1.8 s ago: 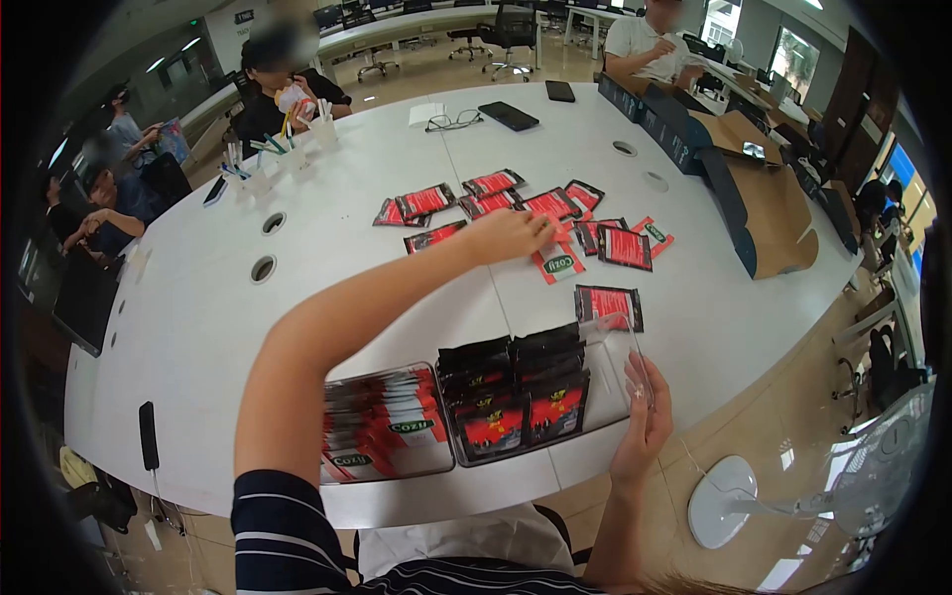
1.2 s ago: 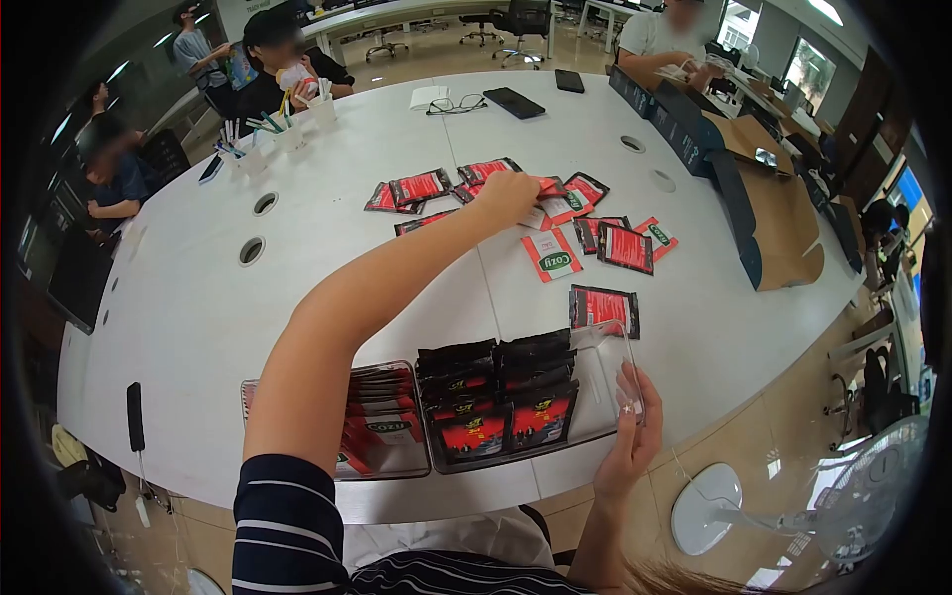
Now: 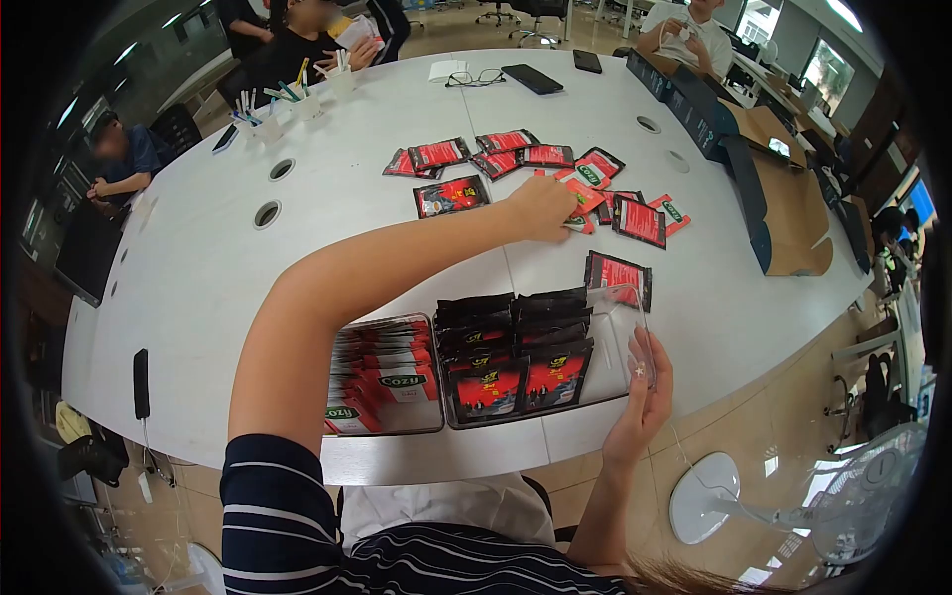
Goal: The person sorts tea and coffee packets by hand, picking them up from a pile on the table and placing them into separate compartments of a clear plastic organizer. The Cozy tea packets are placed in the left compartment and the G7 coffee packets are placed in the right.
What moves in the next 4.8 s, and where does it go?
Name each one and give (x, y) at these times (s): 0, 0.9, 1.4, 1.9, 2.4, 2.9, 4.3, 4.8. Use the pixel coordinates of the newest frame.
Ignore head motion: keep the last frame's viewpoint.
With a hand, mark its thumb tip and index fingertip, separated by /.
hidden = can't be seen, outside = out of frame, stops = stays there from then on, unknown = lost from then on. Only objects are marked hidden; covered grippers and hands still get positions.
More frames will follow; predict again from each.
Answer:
bunch of red Cozy tea packets: (580, 198) (576, 202) (600, 186) (606, 177) (606, 179) (605, 167) (280, 436) (249, 441)
red Cozy tea packet: hidden hidden hidden hidden hidden hidden (375, 415) (418, 369)
left hand: (559, 231)/(555, 210) (532, 212)/(561, 192) (562, 192)/(594, 171) (577, 192)/(590, 166) (587, 200)/(592, 170) (592, 187)/(589, 174) (284, 449)/(278, 432) (251, 445)/(250, 425)

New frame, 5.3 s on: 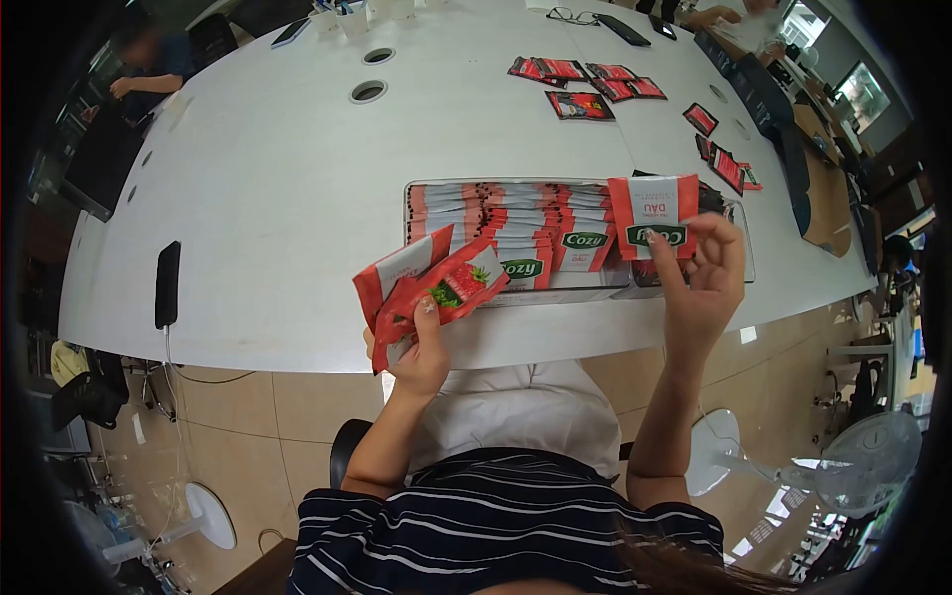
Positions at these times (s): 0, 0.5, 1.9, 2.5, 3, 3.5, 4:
bunch of red Cozy tea packets: (428, 289) (431, 282) (433, 295) (438, 293) (453, 291) (503, 314) (445, 300)
red Cozy tea packet: (653, 217) (581, 257) (579, 267) hidden hidden hidden hidden
red Cozy tea packet: hidden hidden (621, 220) (582, 262) stops
left hand: (422, 302)/(422, 291) (433, 296)/(426, 280) (428, 298)/(454, 272) (443, 298)/(462, 277) (460, 300)/(468, 276) (504, 321)/(506, 292) (433, 313)/(450, 279)
right hand: (655, 238)/(685, 213) (593, 257)/(585, 228) (651, 263)/(657, 246) (609, 254)/(604, 223) (567, 293)/(571, 271) (582, 316)/(554, 282) (616, 259)/(632, 226)

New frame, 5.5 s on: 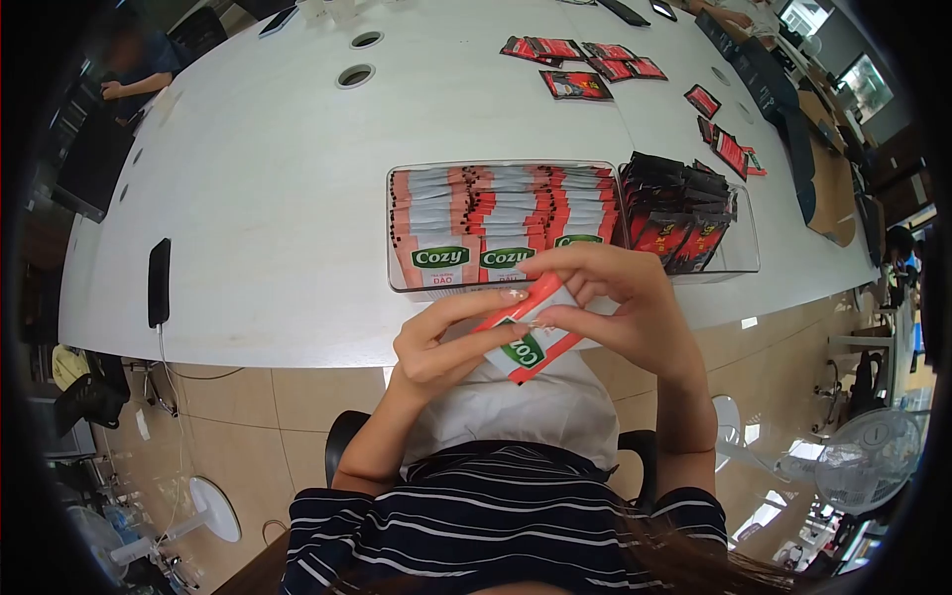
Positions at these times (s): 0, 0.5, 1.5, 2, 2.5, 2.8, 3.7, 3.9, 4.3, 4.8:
bunch of red Cozy tea packets: (530, 327) (598, 200) (572, 251) (572, 251) (572, 251) (572, 251) (572, 251) hidden hidden hidden
red Cozy tea packet: (754, 162) (754, 162) (754, 162) (754, 162) (754, 162) (749, 163) (724, 164) (586, 247) (576, 250) (579, 255)
left hand: (509, 331)/(520, 324) (495, 308)/(478, 292) (483, 297)/(470, 290) (486, 305)/(477, 294) (490, 296)/(482, 284) (488, 296)/(473, 278) (495, 295)/(490, 273) (506, 295)/(494, 275) (496, 290)/(490, 274) (503, 294)/(509, 275)
right hand: (550, 316)/(536, 260) (631, 226)/(646, 205) (587, 253)/(583, 168) (581, 243)/(557, 151) (785, 137)/(779, 123) (753, 152)/(765, 163) (736, 172)/(746, 124) (600, 250)/(590, 229) (588, 262)/(574, 210) (582, 262)/(580, 159)

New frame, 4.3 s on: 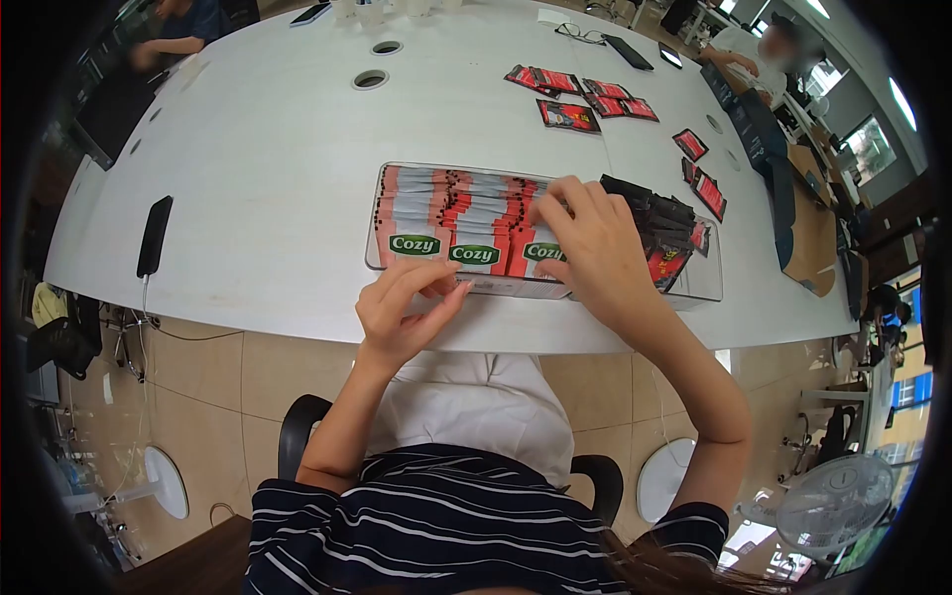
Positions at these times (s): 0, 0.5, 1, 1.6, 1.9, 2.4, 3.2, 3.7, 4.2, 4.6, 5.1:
bunch of black and red G7 coffee packets: (707, 190) (707, 190) (707, 190) (706, 189) (700, 176) (735, 178) (520, 294) (521, 293) (523, 308) stops
black and red G7 coffee packet: (699, 235) (699, 235) (699, 235) (720, 178) (710, 174) (742, 182) (584, 315) (662, 268) (708, 251) (724, 239) (713, 233)
left hand: (459, 279)/(453, 258) (466, 285)/(472, 265) (462, 276)/(471, 264) (452, 272)/(465, 261) (448, 274)/(460, 265) (456, 276)/(464, 266) (519, 285)/(538, 278) (535, 292)/(558, 274) (536, 304)/(548, 293) (539, 299)/(555, 290) (544, 302)/(561, 290)
right hand: (548, 267)/(537, 216) (540, 264)/(547, 171) (702, 231)/(709, 208) (715, 187)/(722, 172) (698, 186)/(709, 169) (742, 176)/(737, 180) (570, 303)/(570, 251) (677, 261)/(692, 253) (722, 255)/(736, 235) (737, 242)/(739, 226) (702, 247)/(715, 208)

